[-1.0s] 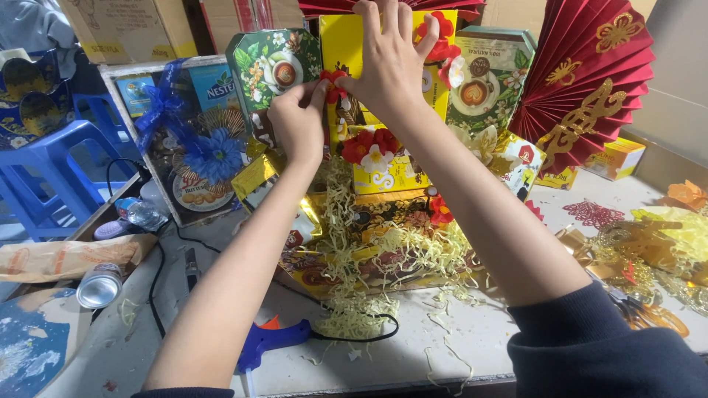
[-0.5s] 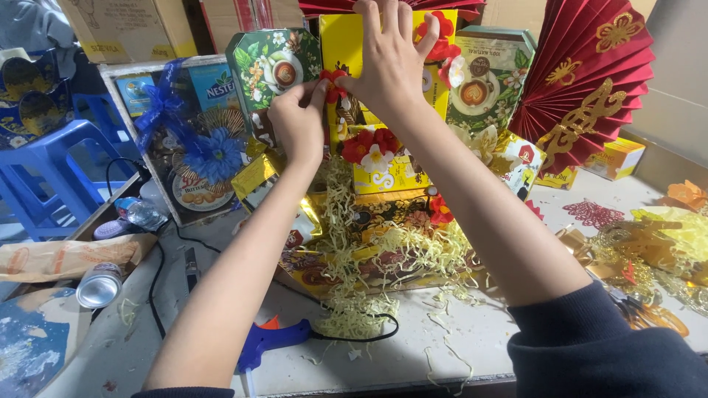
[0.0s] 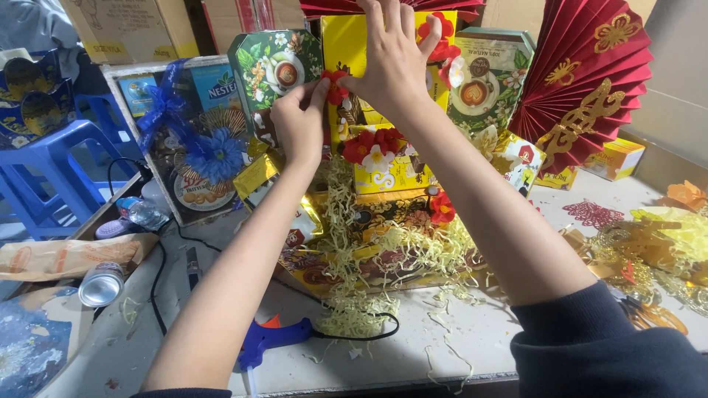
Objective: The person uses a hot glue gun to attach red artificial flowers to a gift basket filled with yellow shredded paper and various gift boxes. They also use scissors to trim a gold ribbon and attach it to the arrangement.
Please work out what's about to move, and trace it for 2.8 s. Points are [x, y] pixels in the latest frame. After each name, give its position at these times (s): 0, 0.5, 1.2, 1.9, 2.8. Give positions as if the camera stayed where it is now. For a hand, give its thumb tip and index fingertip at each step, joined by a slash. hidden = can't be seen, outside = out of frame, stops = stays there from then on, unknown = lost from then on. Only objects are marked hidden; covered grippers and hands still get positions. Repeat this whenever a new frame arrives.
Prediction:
left hand: [328, 80]/[325, 79] [341, 83]/[336, 82] [326, 80]/[326, 87] [329, 76]/[325, 88] [338, 93]/[334, 83]
right hand: [339, 75]/outside [338, 69]/outside [347, 68]/[366, 12] [329, 86]/[363, 13] [344, 85]/[361, 9]

